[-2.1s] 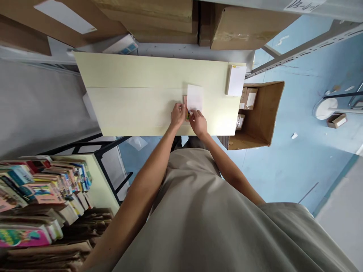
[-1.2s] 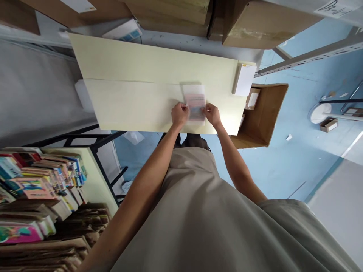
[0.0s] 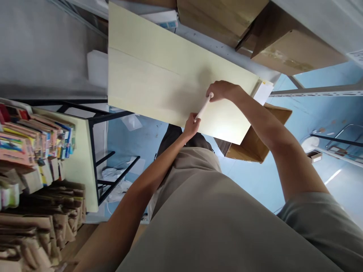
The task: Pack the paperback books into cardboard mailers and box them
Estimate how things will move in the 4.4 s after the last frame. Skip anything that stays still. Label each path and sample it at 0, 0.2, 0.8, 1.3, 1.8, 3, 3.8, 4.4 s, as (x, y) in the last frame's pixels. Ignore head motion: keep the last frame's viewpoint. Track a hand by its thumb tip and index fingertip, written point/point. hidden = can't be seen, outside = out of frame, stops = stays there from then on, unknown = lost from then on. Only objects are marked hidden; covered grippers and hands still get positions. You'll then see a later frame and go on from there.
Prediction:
pink book wrapped in white foam: (203, 107) (198, 105) (196, 103) (198, 102) (195, 109) (197, 101) stops
yellow and black utility knife: hidden hidden hidden outside outside (201, 115) (190, 94) (188, 103)
left hand: (198, 119)/(199, 116) (193, 116)/(196, 113) (182, 110)/(183, 109) (188, 108)/(191, 103) (214, 25)/(215, 31) (189, 109)/(189, 102) (176, 97)/(189, 88) (176, 96)/(187, 91)
right hand: (200, 93)/(210, 93) (197, 90)/(206, 88) (208, 102)/(210, 100) (205, 108)/(205, 106) outside (198, 117)/(201, 114) (190, 99)/(193, 88) (185, 111)/(188, 100)

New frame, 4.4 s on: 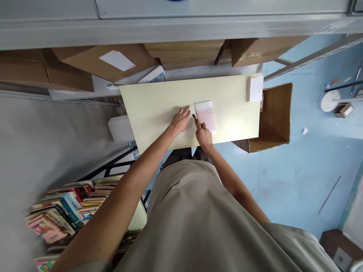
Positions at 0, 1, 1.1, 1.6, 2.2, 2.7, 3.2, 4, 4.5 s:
pink book wrapped in white foam: (206, 118) (206, 118) (206, 118) (206, 118) (205, 117) (227, 109) (248, 107) (229, 108) (199, 130)
yellow and black utility knife: (197, 122) (222, 104) (233, 65) outside outside stops
left hand: (187, 122)/(193, 113) (201, 110)/(206, 99) (211, 93)/(219, 77) (204, 87)/(206, 71) (207, 130)/(204, 122) (212, 119)/(205, 115) (244, 114)/(229, 119) (234, 131)/(233, 125) (189, 130)/(189, 123)
right hand: (199, 130)/(197, 119) (222, 117)/(226, 102) (229, 83)/(236, 65) outside (212, 121)/(212, 117) (228, 110)/(228, 112) (261, 114)/(250, 108) (233, 126)/(225, 124) (214, 127)/(209, 131)

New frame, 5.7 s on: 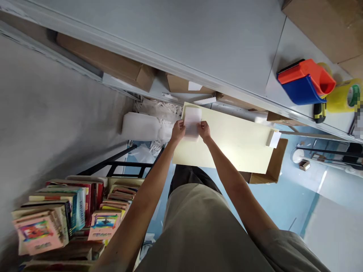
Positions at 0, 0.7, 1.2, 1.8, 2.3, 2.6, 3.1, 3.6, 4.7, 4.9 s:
cardboard mailer with white label: hidden hidden outside outside outside outside outside (214, 249) (241, 153) (244, 152)
left hand: (185, 127)/(185, 121) (176, 164)/(174, 158) outside outside outside outside outside outside/(179, 266) (224, 146)/(223, 138) (227, 146)/(223, 141)
right hand: (197, 123)/(199, 125) (201, 143)/(205, 140) (191, 218)/(192, 198) outside outside outside outside (255, 239)/(251, 217) (252, 165)/(248, 156) (260, 162)/(252, 158)

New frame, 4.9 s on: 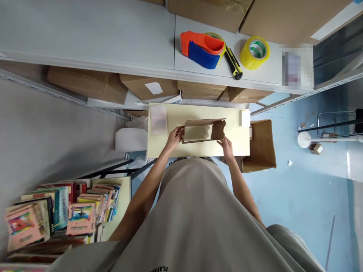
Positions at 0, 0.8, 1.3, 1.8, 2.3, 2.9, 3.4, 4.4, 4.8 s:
cardboard mailer with white label: (204, 131) (204, 132) (203, 130) (202, 130) (202, 126) (203, 122) (202, 126) stops
left hand: (184, 128)/(186, 127) (194, 131)/(188, 129) (191, 129)/(188, 126) (190, 127)/(189, 127) (189, 122)/(186, 128) (185, 119)/(181, 120) (190, 128)/(186, 118) (188, 124)/(190, 123) (187, 123)/(189, 122)
right hand: (222, 136)/(218, 136) (216, 131)/(217, 130) (216, 130)/(217, 132) (214, 125)/(215, 131) (212, 120)/(214, 126) (225, 118)/(222, 119) (215, 127)/(215, 123) (217, 125)/(215, 127) (217, 124)/(215, 124)

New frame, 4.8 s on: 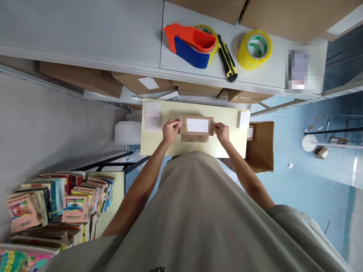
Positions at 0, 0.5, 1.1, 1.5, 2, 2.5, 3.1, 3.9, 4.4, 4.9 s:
orange and blue tape dispenser: (192, 45) (192, 45) (192, 45) (192, 45) (189, 44) (195, 113) (195, 133) (191, 140) (190, 102) (193, 103)
left hand: (180, 124)/(182, 123) (179, 126)/(182, 124) (180, 126)/(183, 126) (181, 118)/(185, 120) (179, 78)/(189, 75) (182, 130)/(185, 127) (176, 131)/(177, 130) (181, 131)/(181, 135) (174, 116)/(176, 123) (182, 121)/(181, 123)
right hand: (212, 126)/(210, 127) (213, 128)/(210, 127) (213, 127)/(210, 127) (215, 121)/(212, 120) (188, 58)/(195, 40) (189, 123)/(193, 113) (189, 145)/(195, 137) (186, 144)/(200, 144) (184, 106)/(205, 102) (184, 104)/(201, 97)

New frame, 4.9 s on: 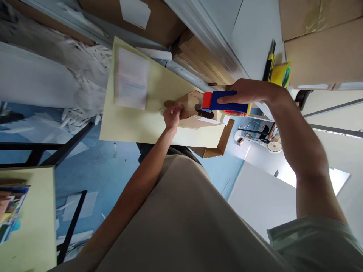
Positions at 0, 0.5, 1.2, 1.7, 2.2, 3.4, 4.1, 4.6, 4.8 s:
cardboard mailer with white label: (193, 110) (191, 113) (197, 117) (194, 125) (194, 124) (198, 128) (199, 129) (201, 125) (201, 125)
orange and blue tape dispenser: (226, 102) (220, 111) (220, 114) (213, 121) (219, 120) (202, 124) (221, 127) (231, 128) (226, 127)
left hand: (180, 105)/(179, 108) (183, 107)/(180, 110) (200, 121)/(192, 104) (195, 124)/(195, 99) (192, 122)/(195, 112) (191, 127)/(186, 121) (193, 127)/(188, 116) (190, 127)/(187, 118) (189, 128)/(186, 118)
right hand: (217, 99)/(229, 97) (210, 112)/(222, 110) (209, 116)/(225, 118) (201, 125)/(215, 122) (206, 123)/(221, 122) (203, 134)/(206, 126) (220, 134)/(227, 133) (231, 133)/(233, 132) (227, 131)/(228, 131)

